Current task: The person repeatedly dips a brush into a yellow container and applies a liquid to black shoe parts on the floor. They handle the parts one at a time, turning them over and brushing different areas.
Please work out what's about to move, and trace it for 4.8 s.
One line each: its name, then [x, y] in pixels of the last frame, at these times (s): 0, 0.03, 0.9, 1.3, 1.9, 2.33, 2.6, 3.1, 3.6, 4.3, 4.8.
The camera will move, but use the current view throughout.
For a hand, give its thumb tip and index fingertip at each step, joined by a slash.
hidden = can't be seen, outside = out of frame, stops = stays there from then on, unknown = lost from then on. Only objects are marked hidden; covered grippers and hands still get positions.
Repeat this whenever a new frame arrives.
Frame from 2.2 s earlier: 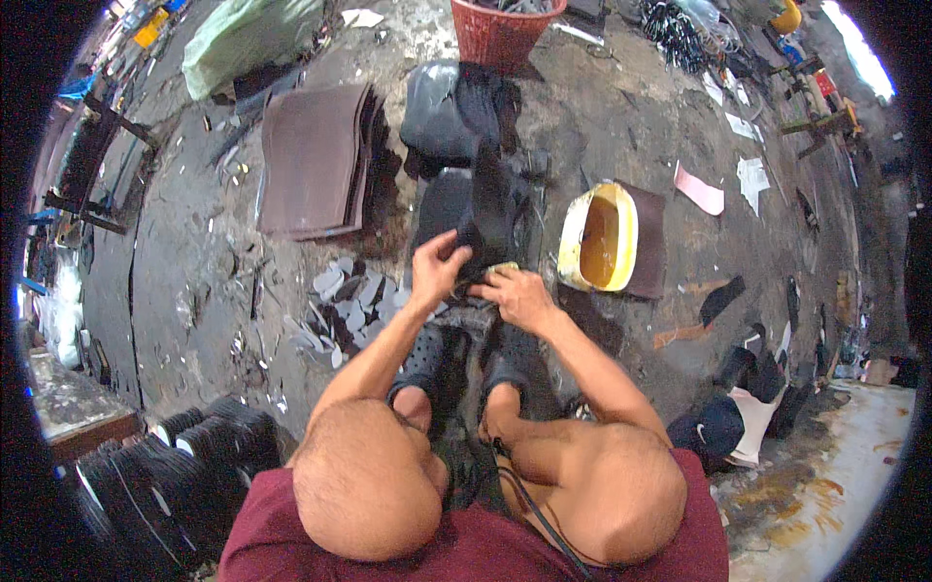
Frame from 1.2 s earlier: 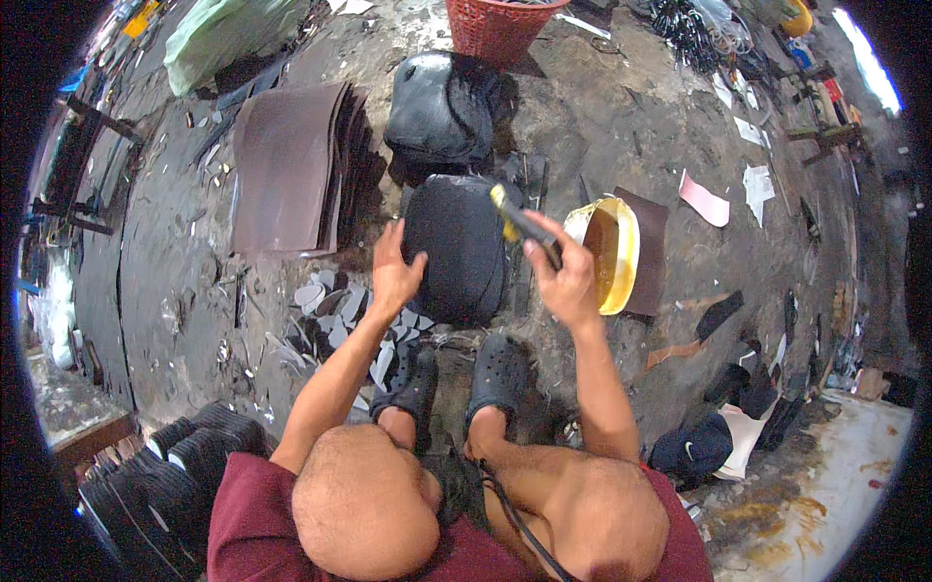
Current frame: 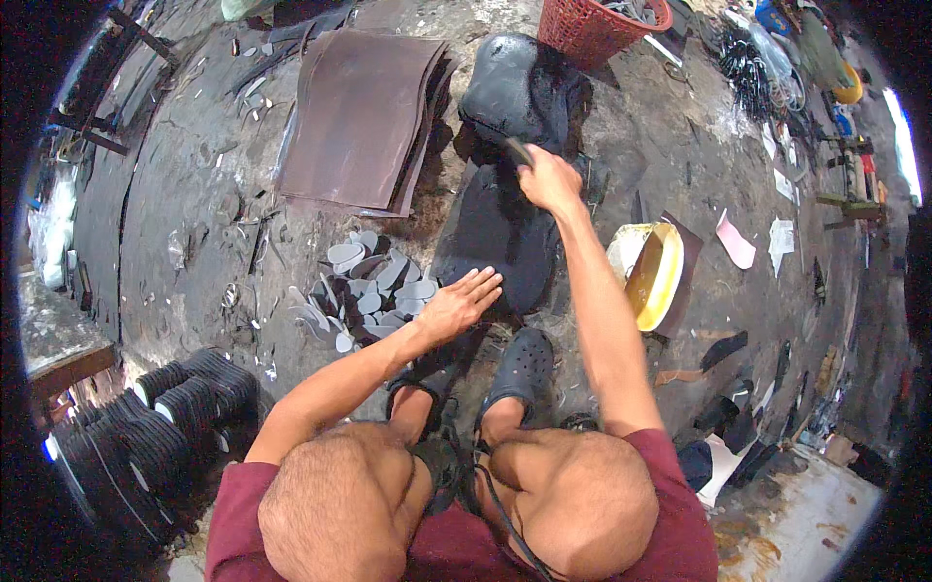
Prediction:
flat glue brush: [517, 151] [498, 153] [446, 237] [452, 250] [629, 157] [509, 173] [528, 190] [543, 162] [521, 200] [525, 212] [507, 179]
left hand: [474, 310]/[496, 286] [475, 310]/[497, 286] [485, 295]/[501, 267] [518, 337]/[536, 317] [502, 284]/[524, 260] [492, 299]/[510, 277] [490, 301]/[509, 279] [486, 279]/[508, 248] [484, 284]/[505, 254] [431, 264]/[431, 244] [436, 272]/[439, 251]
right hand: [525, 167]/[526, 151] [518, 171]/[514, 154] [471, 246]/[445, 236] [477, 258]/[468, 245] [630, 180]/[636, 149] [538, 186]/[512, 172] [551, 196]/[527, 192] [553, 197]/[553, 171] [541, 211]/[528, 194] [540, 233]/[535, 209] [529, 192]/[511, 175]

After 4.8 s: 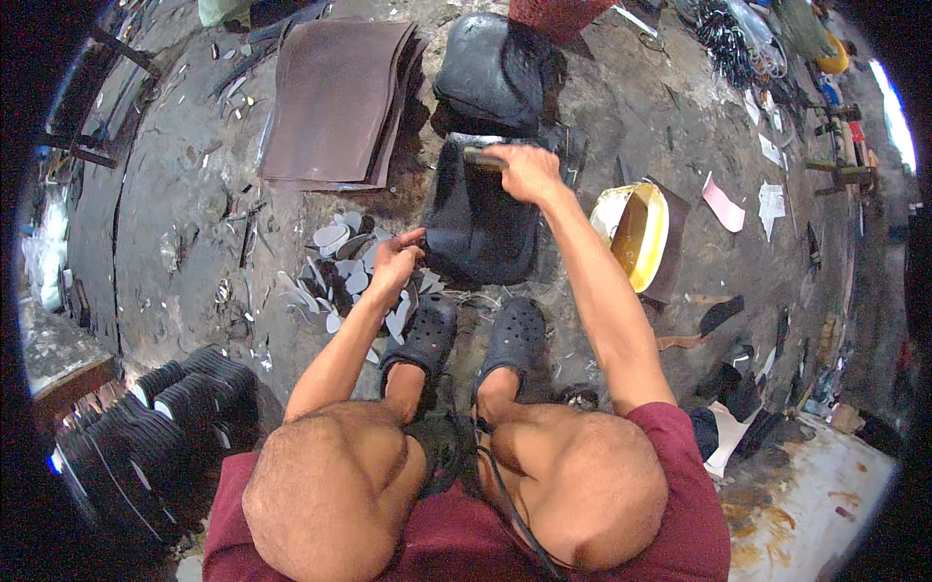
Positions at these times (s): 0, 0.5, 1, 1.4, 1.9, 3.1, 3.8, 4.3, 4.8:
flat glue brush: [484, 157] [461, 263] [555, 197] [631, 231] [665, 231] [660, 294] [516, 154] [485, 170] [474, 185]
black shoe part: [484, 212] [484, 212] [484, 212] [516, 194] [502, 55] [487, 69] stops
left hand: [420, 254]/[422, 233] [416, 250]/[423, 234] [418, 244]/[425, 234] [505, 224]/[490, 203] [467, 60]/[468, 64] [455, 267]/[490, 221] [462, 279]/[476, 259] [479, 296]/[478, 276] [476, 277]/[478, 244]
right hand: [506, 168]/[488, 153] [475, 276]/[453, 260] [544, 234]/[556, 209] [624, 243]/[635, 232] [664, 250]/[673, 238] [672, 302]/[684, 276] [523, 159]/[531, 136] [503, 190]/[488, 172] [493, 193]/[477, 178]

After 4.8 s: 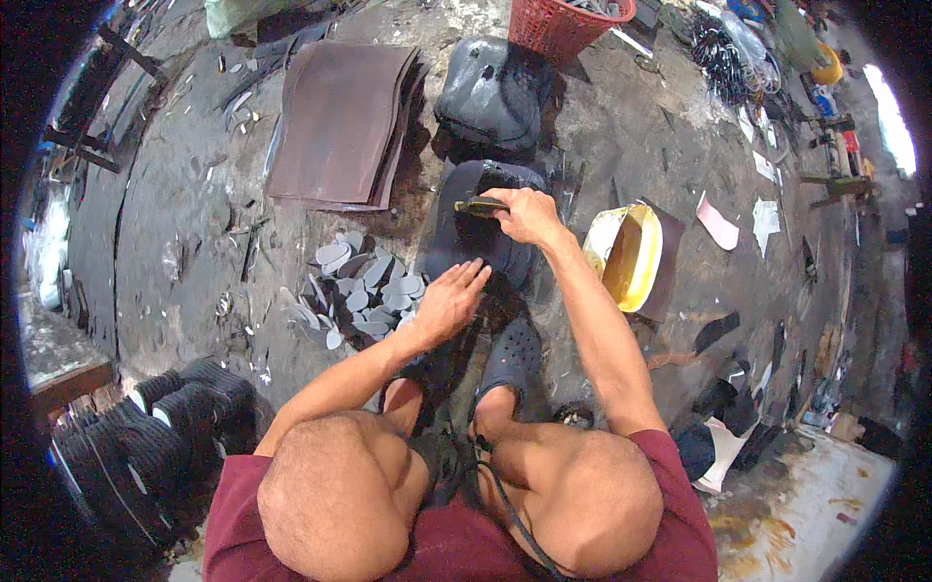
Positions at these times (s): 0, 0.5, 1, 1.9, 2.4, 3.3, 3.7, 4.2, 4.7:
flat glue brush: [481, 207] [478, 215] [470, 277] [574, 167] [607, 195] [501, 168] [530, 179] [459, 192] [468, 199]
black shoe part: [484, 228] [484, 228] [484, 228] [484, 228] [526, 104] [495, 92] stops
left hand: [480, 297]/[483, 265] [459, 294]/[465, 278] [411, 263]/[411, 251] [469, 282]/[488, 257] [513, 71]/[510, 62] [465, 292]/[485, 269] [470, 297]/[488, 272] [469, 295]/[488, 271] [483, 329]/[508, 304]
right hand: [499, 215]/[484, 200] [502, 224]/[481, 210] [488, 288]/[466, 274] [571, 175]/[579, 158] [605, 206]/[618, 198] [516, 183]/[510, 162] [538, 195]/[541, 176] [488, 198]/[469, 187] [489, 210]/[480, 192]

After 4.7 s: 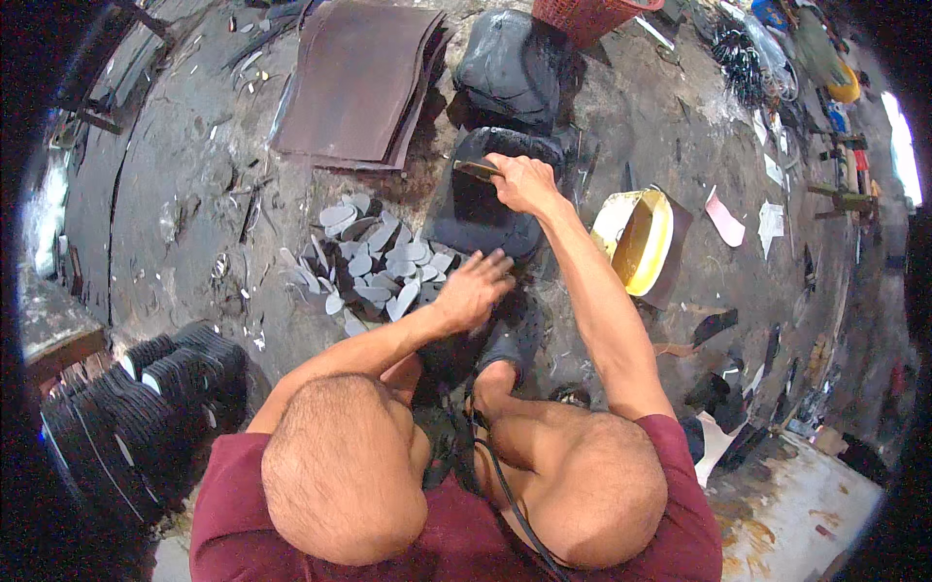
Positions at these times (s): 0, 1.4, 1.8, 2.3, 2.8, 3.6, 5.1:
flat glue brush: [476, 170] [490, 221] [500, 254] [636, 178] [628, 203] [631, 203] [664, 301]
black shoe part: [491, 199] [491, 199] [491, 199] [491, 199] [504, 193] [563, 14] [511, 68]
left hand: [484, 303]/[510, 279] [435, 256]/[436, 235] [426, 222]/[431, 207] [474, 264]/[497, 230] [468, 259]/[482, 234] outside [451, 254]/[473, 230]
right hand: [497, 182]/[489, 164] [514, 235]/[496, 215] [527, 266]/[500, 253] [632, 195]/[637, 186] [622, 214]/[631, 203] [628, 212]/[638, 201] [675, 305]/[689, 282]

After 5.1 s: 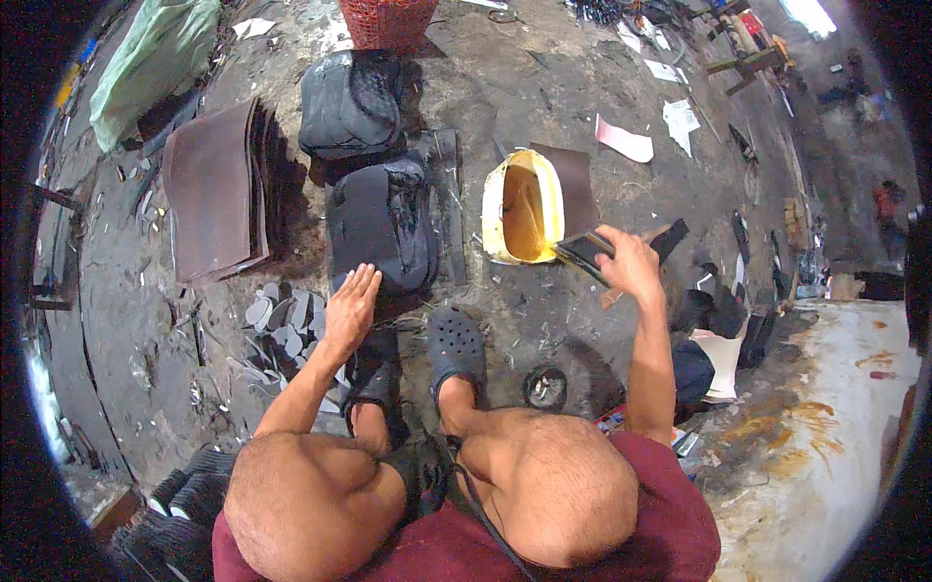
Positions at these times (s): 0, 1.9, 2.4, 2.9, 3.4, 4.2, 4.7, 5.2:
flat glue brush: [585, 252] [353, 262] [348, 208] [379, 196] [381, 191] [391, 176] [386, 249] [401, 286]
left hand: [369, 299]/[376, 270] [422, 330]/[428, 298] [429, 330]/[441, 303] [404, 298]/[404, 273] [399, 302]/[401, 275] [392, 301]/[398, 257] [341, 286]/[329, 267] [339, 293]/[334, 275]
right hand: [598, 250]/[603, 221] [375, 255]/[364, 250] [359, 229]/[360, 207] [409, 191]/[381, 182] [406, 193]/[387, 201] [400, 187]/[388, 174] [410, 248]/[385, 246] [414, 296]/[387, 292]

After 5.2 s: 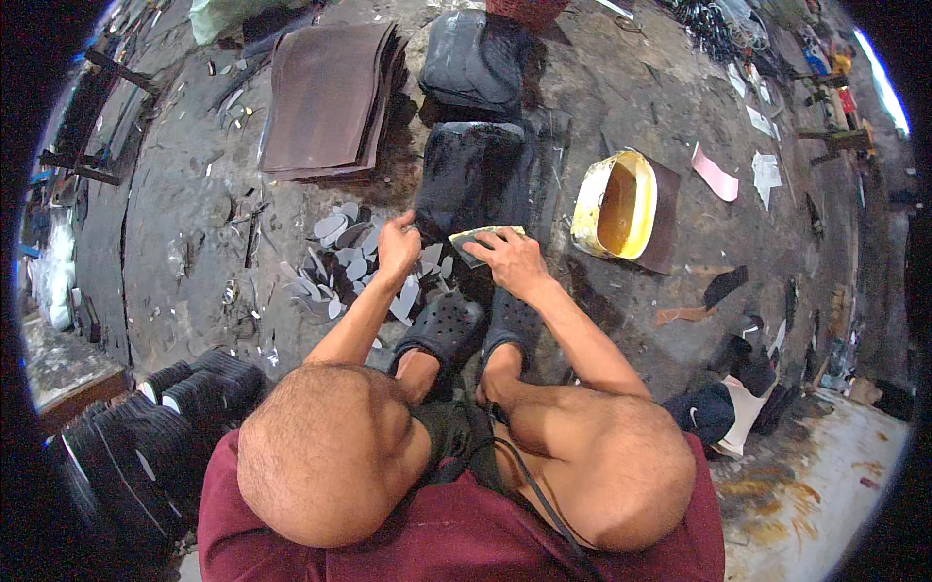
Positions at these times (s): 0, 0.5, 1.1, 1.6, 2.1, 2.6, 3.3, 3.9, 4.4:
flat glue brush: [481, 243] [482, 247] [604, 174] [631, 180] [631, 183] [477, 122] [507, 142] [458, 123] [440, 168]
black shoe part: [473, 183] [473, 183] [475, 178] [493, 46] [473, 62] stops
left hand: [414, 235]/[412, 217] [421, 238]/[416, 220] [471, 193]/[454, 192] [474, 69]/[468, 55] [469, 138]/[459, 126] [451, 259]/[476, 234] [465, 265]/[483, 241] [466, 252]/[483, 223] [502, 269]/[492, 223]
right hand: [490, 256]/[466, 245] [494, 263]/[471, 252] [599, 188]/[606, 167] [628, 192]/[642, 172] [624, 190]/[636, 171] [494, 140]/[486, 118] [509, 153]/[520, 137] [471, 151]/[452, 136] [462, 187]/[450, 179]

